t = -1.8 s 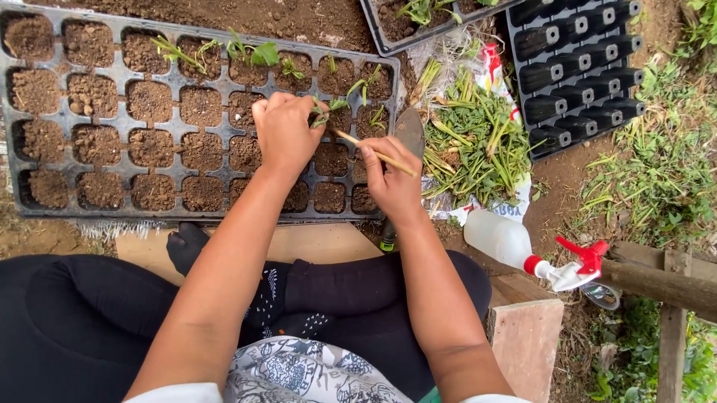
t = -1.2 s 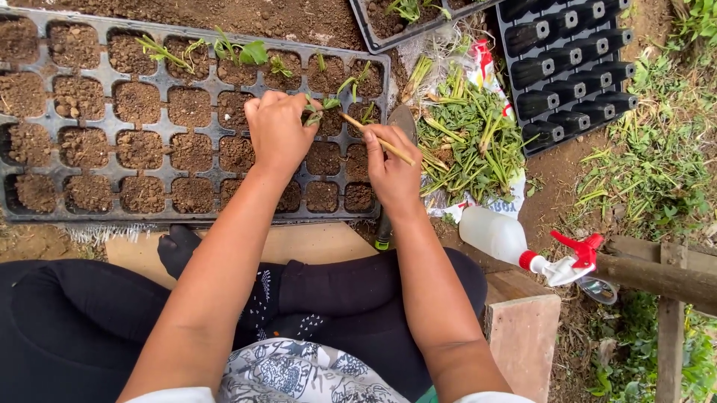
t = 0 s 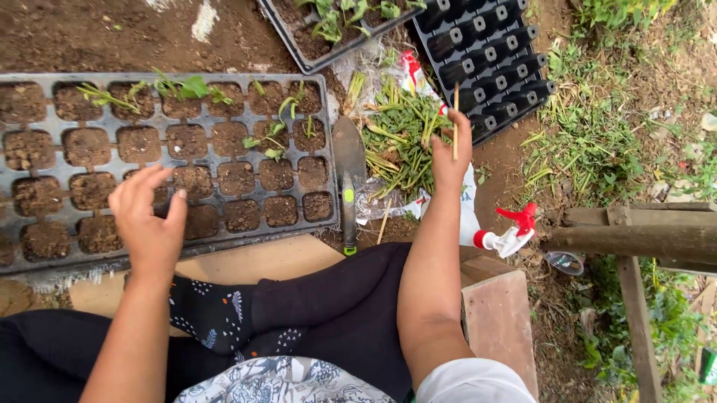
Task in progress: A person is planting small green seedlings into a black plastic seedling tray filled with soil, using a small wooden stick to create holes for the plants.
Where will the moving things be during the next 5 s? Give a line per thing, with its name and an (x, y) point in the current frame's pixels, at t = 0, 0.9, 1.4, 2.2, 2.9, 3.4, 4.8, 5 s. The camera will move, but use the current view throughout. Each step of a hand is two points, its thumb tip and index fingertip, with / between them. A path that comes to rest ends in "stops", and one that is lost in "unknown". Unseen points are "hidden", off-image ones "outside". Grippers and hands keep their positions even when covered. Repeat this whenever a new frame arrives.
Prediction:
thin wooden stick: (455, 123) (425, 160) (461, 158) (429, 152) (440, 151) (270, 221) (269, 173) (276, 172)
green stem cutting with roots: hidden hidden hidden hidden (420, 145) (250, 218) (252, 186) (256, 202)
left hand: (179, 195)/(168, 172) (217, 206)/(214, 188) (152, 275)/(151, 249) (170, 265)/(172, 243) (179, 258)/(185, 239) (263, 251)/(270, 225) (241, 209)/(245, 198) (244, 211)/(255, 208)
right hand: (434, 143)/(449, 112) (414, 166)/(419, 149) (445, 157)/(457, 144) (414, 163)/(431, 150) (417, 165)/(439, 140) (254, 258)/(266, 237) (249, 185)/(262, 170) (258, 177)/(271, 169)

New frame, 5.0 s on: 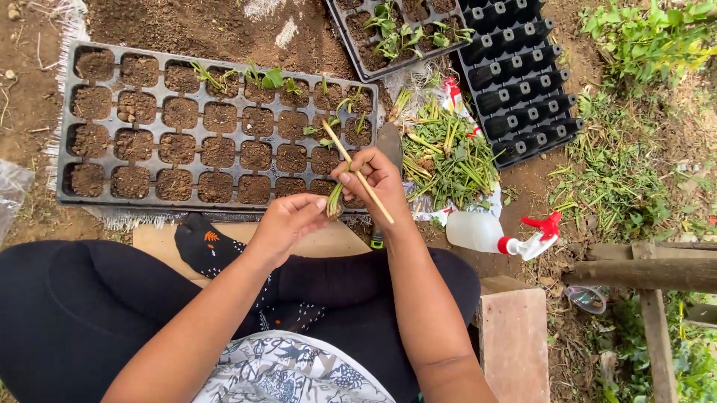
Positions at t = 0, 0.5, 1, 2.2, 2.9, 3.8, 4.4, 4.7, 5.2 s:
thin wooden stick: (358, 171) (353, 177) (325, 187) (331, 189) (344, 143) (336, 147) (336, 142) (335, 148) (335, 148)
green stem cutting with roots: (335, 196) (297, 168) (295, 188) (297, 188) (277, 121) (290, 121) (296, 126) (299, 129) (302, 129)
left hand: (323, 202)/(330, 202) (304, 180)/(302, 173) (298, 191)/(298, 183) (300, 188)/(301, 178) (275, 120)/(275, 115) (289, 119)/(288, 115) (295, 125)/(296, 121) (299, 127)/(300, 123) (300, 129)/(300, 126)
right hand: (343, 174)/(354, 168) (336, 184)/(345, 174) (314, 193)/(325, 185) (311, 197)/(325, 193) (336, 133)/(325, 134) (329, 140)/(320, 138) stops

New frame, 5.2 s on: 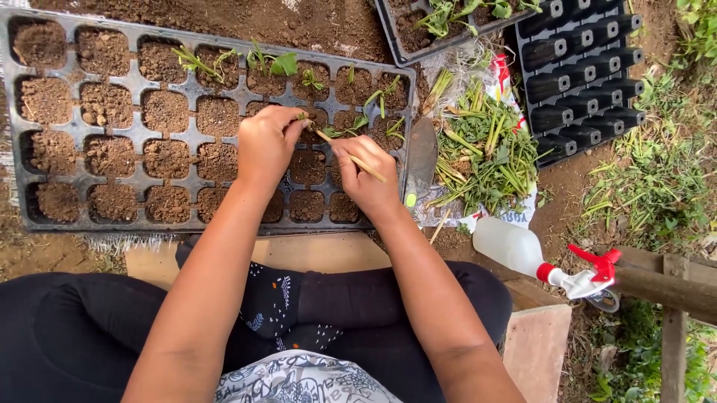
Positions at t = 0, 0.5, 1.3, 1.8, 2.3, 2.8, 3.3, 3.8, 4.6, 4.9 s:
thin wooden stick: (350, 156) (359, 148) (361, 155) (356, 163) (364, 149) (381, 147) (375, 146) (350, 156) stops
green stem cutting with roots: (305, 120) (304, 122) (307, 117) (308, 116) (310, 115) (317, 117) (317, 115) (321, 115) (324, 114) (329, 112)
left hand: (303, 120)/(302, 115) (303, 125)/(304, 118) (301, 121)/(304, 115) (303, 120)/(303, 112) (305, 122)/(303, 113) (307, 122)/(307, 108) (303, 117)/(305, 107) (307, 122)/(311, 111) (310, 112)/(312, 107) (324, 127)/(336, 105)
right hand: (341, 147)/(329, 145) (350, 138)/(339, 136) (351, 145)/(341, 144) (346, 153)/(334, 155) (358, 138)/(345, 136) (370, 135)/(358, 131) (367, 135)/(357, 137) (339, 149)/(330, 143) stops

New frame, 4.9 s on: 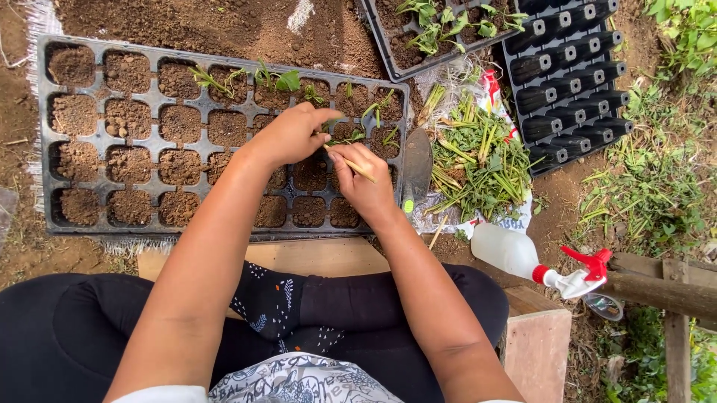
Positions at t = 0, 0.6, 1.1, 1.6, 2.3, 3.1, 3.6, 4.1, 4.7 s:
thin wooden stick: (348, 163) (345, 163) (338, 169) (355, 161) (349, 162) (341, 166) (365, 160) (343, 162) (340, 166)
green stem cutting with roots: (329, 124) (321, 127) (314, 126) (312, 125) (308, 124) (305, 126) (302, 125) (285, 124) (292, 122)
left hand: (325, 137)/(335, 118) (321, 131)/(319, 125) (309, 123)/(309, 118) (311, 128)/(307, 125) (309, 126)/(305, 124) (307, 128)/(303, 124) (301, 124)/(300, 122) (281, 121)/(282, 118) (289, 119)/(290, 116)
right hand: (335, 152)/(328, 150) (335, 154)/(327, 154) (329, 160)/(320, 158) (345, 152)/(336, 152) (341, 153)/(332, 155) (333, 157)/(325, 159) (357, 149)/(343, 150) (333, 155)/(325, 151) (329, 158)/(321, 156)

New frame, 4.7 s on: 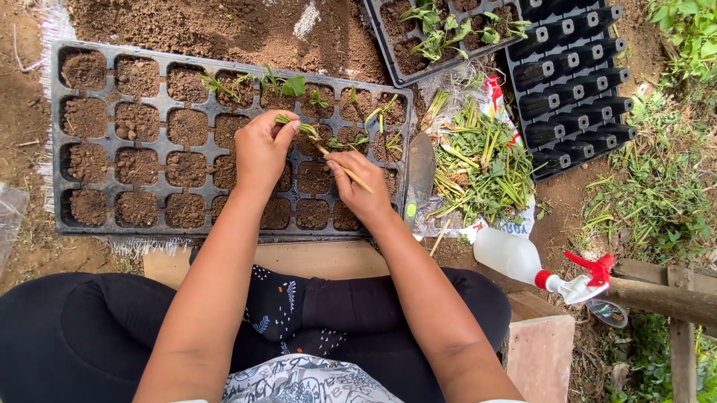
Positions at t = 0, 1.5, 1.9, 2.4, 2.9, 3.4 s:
thin wooden stick: (344, 169) (353, 163) (336, 181) (359, 171) (353, 167) (367, 148)
left hand: (295, 123)/(296, 119) (303, 133)/(304, 127) (305, 131)/(307, 127) (307, 132)/(309, 127) stops
right hand: (334, 161)/(326, 159) (345, 156)/(335, 156) (325, 172)/(319, 172) (349, 161)/(339, 163) (349, 158)/(336, 160) (360, 138)/(350, 139)

